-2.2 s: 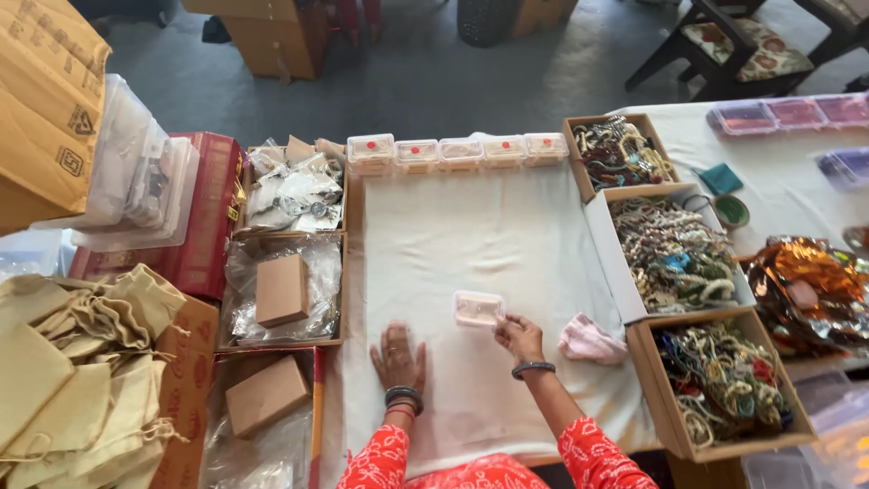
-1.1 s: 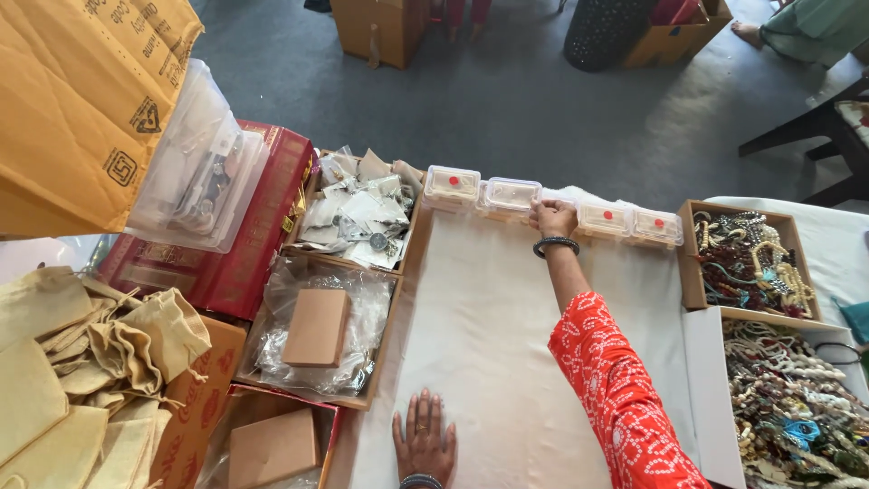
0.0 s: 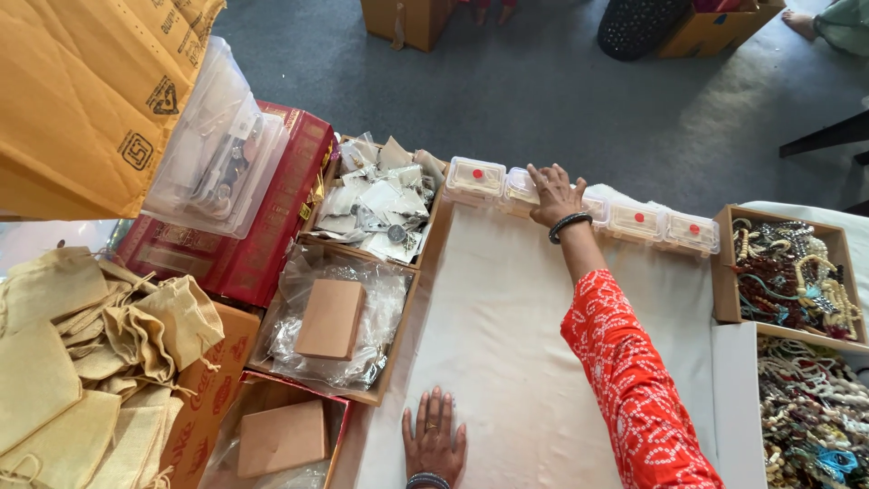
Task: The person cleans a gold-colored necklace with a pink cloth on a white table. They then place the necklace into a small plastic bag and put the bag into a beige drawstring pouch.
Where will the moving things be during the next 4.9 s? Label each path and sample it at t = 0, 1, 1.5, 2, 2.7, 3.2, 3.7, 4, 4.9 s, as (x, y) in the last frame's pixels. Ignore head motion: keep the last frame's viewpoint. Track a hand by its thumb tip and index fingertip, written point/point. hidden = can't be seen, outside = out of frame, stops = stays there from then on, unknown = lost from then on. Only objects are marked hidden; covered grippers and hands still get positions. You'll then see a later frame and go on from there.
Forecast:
small clear plastic box: (530, 187) (539, 437) (568, 448) (584, 463) (569, 274) (542, 193) (533, 186) stops
pink cloth: outside outside outside outside outside outside outside outside (648, 462)
left hand: (462, 427)/(446, 393) (515, 422)/(505, 403) (539, 443)/(529, 405) outside/(567, 454) (483, 428)/(461, 390) (484, 418)/(465, 382) (481, 427)/(464, 389) (482, 418)/(464, 384) (447, 430)/(455, 435)
right hand: (534, 216)/(529, 166) (553, 474)/(546, 414) (594, 466)/(595, 419) (608, 469)/(608, 419) (581, 284)/(601, 266) (555, 197)/(572, 189) (551, 209)/(563, 209) (537, 417)/(546, 393) (642, 479)/(674, 458)

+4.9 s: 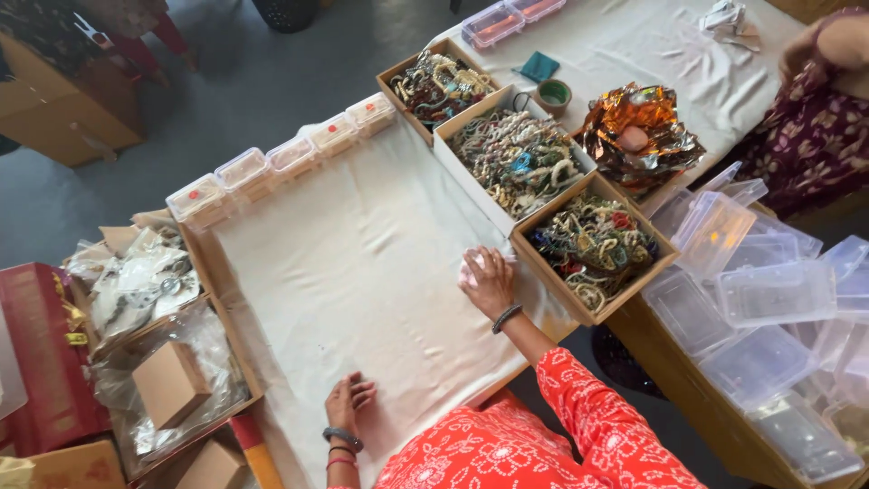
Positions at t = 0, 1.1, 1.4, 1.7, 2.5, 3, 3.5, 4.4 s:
pink cloth: (471, 270) (482, 273) (489, 268) (492, 281) (508, 276) stops
gold-colored beaded necklace: hidden hidden hidden hidden hidden hidden (644, 180) (413, 273)
right hand: (462, 283)/(465, 253) (473, 288)/(475, 259) (481, 275)/(477, 259) (490, 290)/(479, 279) (595, 219)/(596, 212) (607, 201)/(615, 200) (678, 146)/(680, 152) (440, 214)/(437, 216)

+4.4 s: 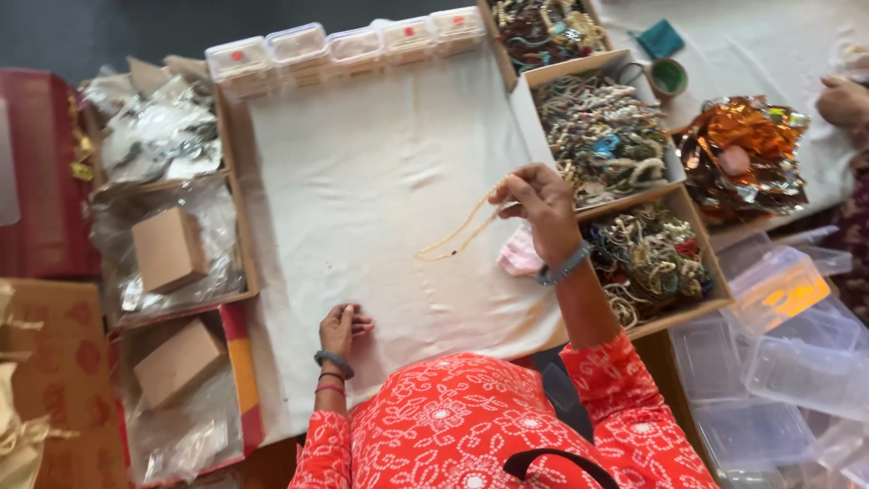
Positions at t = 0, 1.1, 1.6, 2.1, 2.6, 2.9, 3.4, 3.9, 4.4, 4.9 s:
pink cloth: (520, 253) (526, 250) (432, 264) (466, 215) (419, 246) (456, 219) (466, 204) (428, 238) (407, 268) (491, 233)
gold-colored beaded necklace: (462, 231) (420, 246) (403, 255) (409, 257) (411, 253) (408, 256) (412, 251) (408, 255) (416, 247) (419, 244)
left hand: (348, 305)/(357, 306) (389, 302)/(382, 282) (391, 317)/(372, 288) (386, 316)/(374, 290) (387, 315)/(375, 290) (387, 314)/(375, 288) (385, 315)/(373, 289) (384, 315)/(372, 288) (386, 316)/(374, 289) (402, 294)/(393, 277)
right hand: (513, 179)/(508, 180) (518, 276)/(516, 250) (435, 276)/(428, 258) (461, 230)/(448, 214) (421, 260)/(406, 243) (449, 233)/(439, 219) (460, 224)/(450, 205) (424, 251)/(420, 233) (409, 282)/(394, 267) (484, 257)/(477, 235)

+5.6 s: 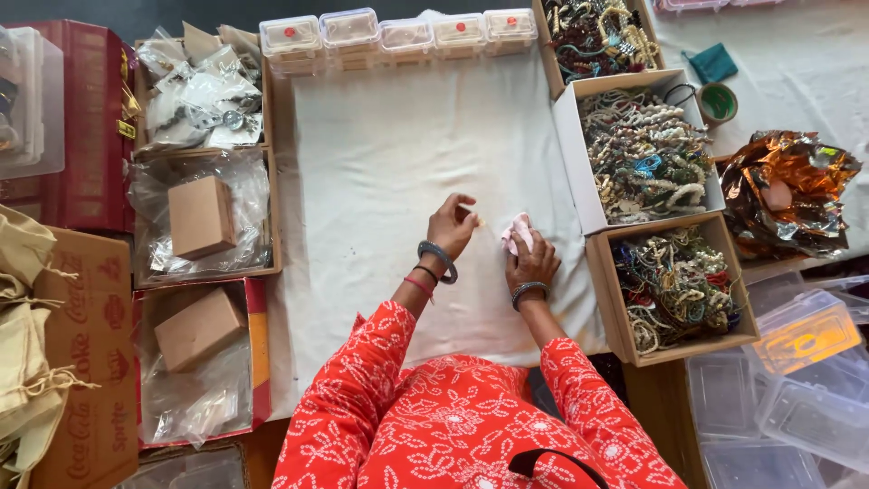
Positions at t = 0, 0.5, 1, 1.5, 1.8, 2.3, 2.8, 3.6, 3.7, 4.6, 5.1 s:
pink cloth: (517, 234) (518, 234) (516, 234) (419, 254) (474, 204) (475, 198) (468, 209) (464, 211) (408, 268) (516, 222) (517, 222)
gold-colored beaded necklace: (475, 217) (458, 224) (442, 230) (442, 228) (435, 249) (436, 247) (433, 250) (430, 252) (445, 234) (456, 230) (462, 211)
left hand: (476, 213)/(471, 205) (477, 168)/(485, 158) (420, 292)/(407, 264) (414, 309)/(406, 283) (413, 310)/(406, 280) (411, 307)/(404, 279) (411, 307)/(403, 279) (410, 306)/(404, 278) (410, 305)/(403, 281) (449, 250)/(445, 243) (449, 228)/(447, 219)
right hand: (513, 254)/(514, 232) (511, 253)/(515, 233) (512, 256)/(512, 234) (433, 261)/(417, 244) (473, 218)/(469, 201) (480, 211)/(471, 195) (470, 220)/(464, 200) (462, 225)/(458, 208) (424, 268)/(414, 253) (516, 246)/(514, 221) (514, 246)/(514, 221)

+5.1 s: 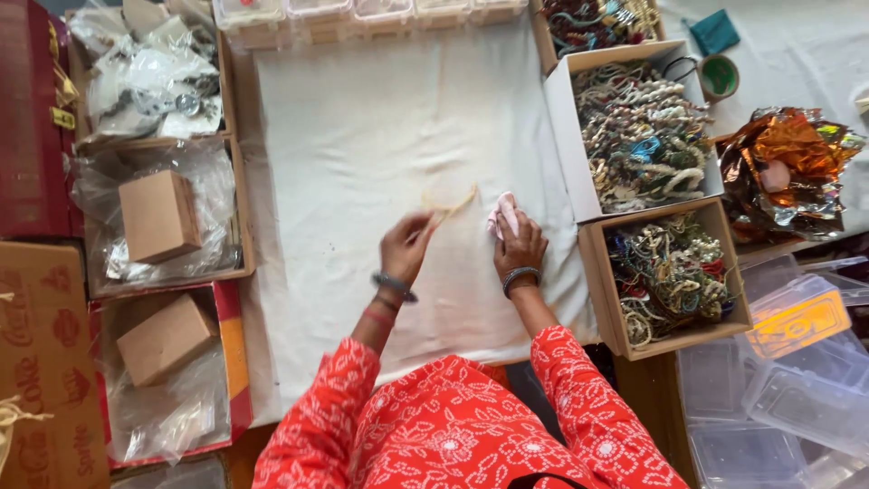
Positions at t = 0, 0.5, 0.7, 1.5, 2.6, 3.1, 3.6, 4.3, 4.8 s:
pink cloth: (504, 215) (503, 214) (429, 249) (451, 194) (472, 181) (468, 182) (489, 171) (500, 215) (471, 217)
gold-colored beaded necklace: (447, 206) (431, 222) (432, 217) (427, 233) (435, 227) (434, 226) (441, 227) (465, 207) hidden
left hand: (432, 226)/(430, 215) (415, 287)/(406, 254) (416, 285)/(407, 254) (414, 288)/(406, 259) (413, 287)/(405, 258) (413, 285)/(405, 256) (415, 286)/(408, 257) (467, 197)/(466, 191) (470, 203)/(476, 185)
right hand: (501, 239)/(501, 214) (502, 239)/(499, 215) (447, 255)/(440, 239) (459, 213)/(455, 199) (472, 195)/(463, 179) (471, 203)/(462, 185) (490, 192)/(480, 172) (502, 238)/(494, 217) (465, 228)/(472, 193)

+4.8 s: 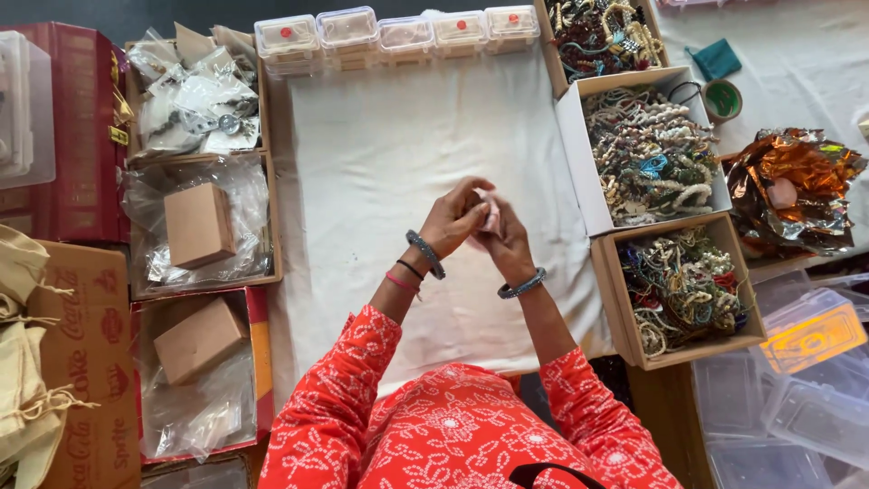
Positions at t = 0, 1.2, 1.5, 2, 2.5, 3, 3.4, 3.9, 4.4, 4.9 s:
pink cloth: (486, 220) (462, 223) (484, 225) (469, 230) (464, 251) (478, 242) (466, 229) (462, 234) (474, 233) (494, 226)
gold-colored beaded necklace: hidden (460, 236) (463, 236) (454, 237) (444, 237) (434, 238) (459, 258) (452, 247) (454, 241) (456, 235)
left hand: (485, 205)/(491, 188) (454, 241)/(448, 204) (468, 238)/(470, 228) (456, 236)/(456, 217) (456, 244)/(458, 247) (398, 228)/(397, 211) (448, 240)/(458, 208) (443, 243)/(430, 200) (466, 236)/(461, 231) (413, 231)/(424, 232)
right hand: (481, 230)/(487, 198) (463, 228)/(462, 209) (481, 223)/(484, 212) (489, 229)/(475, 200) (457, 258)/(454, 228) (475, 240)/(476, 229) (467, 233)/(468, 216) (461, 232)/(461, 216) (468, 232)/(472, 214) (485, 223)/(490, 212)

